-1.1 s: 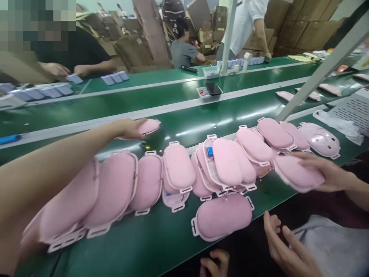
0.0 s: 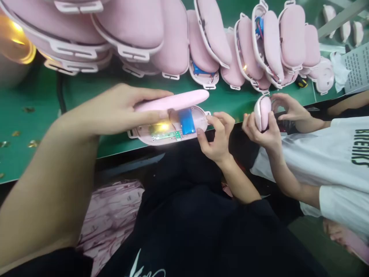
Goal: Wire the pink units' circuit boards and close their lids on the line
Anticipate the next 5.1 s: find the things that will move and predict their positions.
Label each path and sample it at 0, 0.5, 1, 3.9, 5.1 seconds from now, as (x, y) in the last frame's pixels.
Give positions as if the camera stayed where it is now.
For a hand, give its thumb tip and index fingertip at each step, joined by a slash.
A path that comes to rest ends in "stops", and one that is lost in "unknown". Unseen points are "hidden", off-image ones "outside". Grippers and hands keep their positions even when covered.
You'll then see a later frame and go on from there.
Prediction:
pink oval unit with lid: (172, 117) (167, 119) (170, 119) (159, 102) (162, 108)
left hand: (173, 115)/(170, 98) (164, 106)/(169, 102) unknown
right hand: (199, 130)/(202, 117) (180, 109)/(177, 107) (163, 129)/(157, 132) (133, 128)/(137, 131) (163, 129)/(151, 122)

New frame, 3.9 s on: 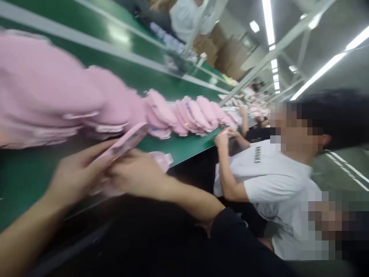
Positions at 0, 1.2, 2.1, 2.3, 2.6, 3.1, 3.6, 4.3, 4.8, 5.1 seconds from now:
pink oval unit with lid: (127, 156) (136, 158) (142, 155) (143, 156) (144, 154) (146, 153) (147, 153) (149, 153) (141, 166) (183, 146)
left hand: (119, 155)/(126, 142) (120, 156)/(126, 141) (120, 158)/(128, 142) (121, 159)/(129, 142) (120, 159)/(128, 142) (121, 161)/(130, 143) (122, 161)/(131, 144) (123, 161)/(130, 143) (140, 178)/(143, 160) (182, 161)/(184, 142)
right hand: (100, 182)/(99, 186) (127, 177)/(113, 175) (124, 179)/(122, 179) (124, 178)/(121, 179) (122, 178)/(118, 179) (124, 176)/(122, 181) (124, 177)/(121, 180) (122, 182)/(116, 184) (160, 211)/(155, 211) (158, 215)/(161, 215)

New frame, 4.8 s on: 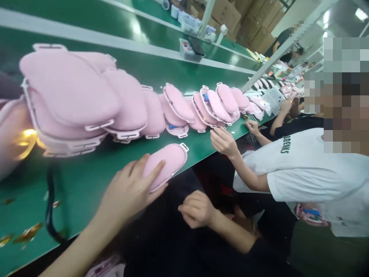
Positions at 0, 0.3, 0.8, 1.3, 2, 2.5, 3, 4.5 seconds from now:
pink oval unit with lid: (163, 166) (204, 144) (239, 127) stops
pink oval unit with lid: hidden (105, 51) (145, 117) (170, 158) (166, 161) (163, 162) (162, 164) (152, 167)
left hand: (163, 178)/(164, 161) (202, 161)/(204, 142) unknown
right hand: (183, 210)/(179, 210) (182, 213)/(184, 214) (202, 143)/(191, 151) (189, 187)/(187, 186) (168, 171)/(159, 170) (165, 172)/(158, 173) (163, 172)/(163, 174) (160, 172)/(163, 173)

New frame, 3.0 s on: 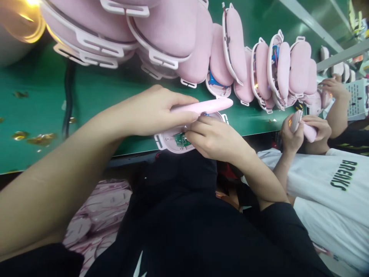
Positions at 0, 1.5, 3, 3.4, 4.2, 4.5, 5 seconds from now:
pink oval unit with lid: (193, 125) (194, 123) (195, 124) (195, 125) (189, 128) (180, 112) (193, 116)
left hand: (194, 115)/(192, 118) (191, 115)/(197, 117) (192, 115)/(194, 120) (193, 118)/(195, 122) (185, 112)/(188, 106) (172, 86)/(172, 80) (170, 93)/(175, 93)
right hand: (189, 134)/(188, 137) (187, 133)/(188, 136) (188, 139)/(183, 135) (178, 139)/(175, 139) (209, 123)/(199, 115) (189, 108)/(181, 109) (183, 121)/(178, 127)

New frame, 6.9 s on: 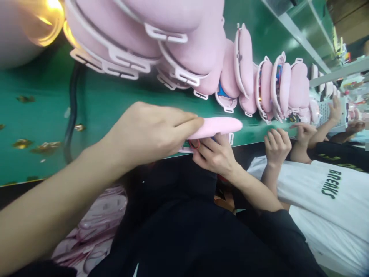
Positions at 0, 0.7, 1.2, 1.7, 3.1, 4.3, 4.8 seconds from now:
pink oval unit with lid: (208, 132) (231, 131) (305, 132) stops
pink oval unit with lid: hidden outside outside (243, 137) (195, 129) (258, 133) (258, 133)
left hand: (184, 132)/(197, 128) (256, 137)/(274, 112) outside (191, 147)/(229, 121) (203, 125)/(202, 108) (274, 53)/(272, 28) outside
right hand: (196, 151)/(189, 146) (244, 150)/(235, 155) unknown

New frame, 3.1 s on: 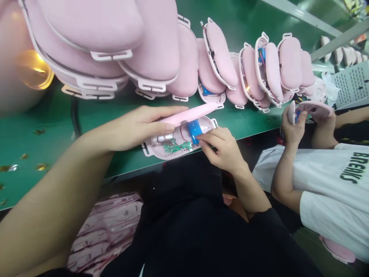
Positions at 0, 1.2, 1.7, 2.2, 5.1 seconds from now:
pink oval unit with lid: (180, 131) (253, 123) stops
pink oval unit with lid: outside outside outside (199, 131) (185, 132)
left hand: (179, 125)/(185, 109) (235, 35)/(230, 10) outside (194, 143)/(217, 125) (194, 129)/(197, 103)
right hand: (201, 140)/(195, 140) (212, 174)/(209, 176) (321, 115)/(299, 107) (208, 174)/(204, 175) (207, 119)/(197, 119)

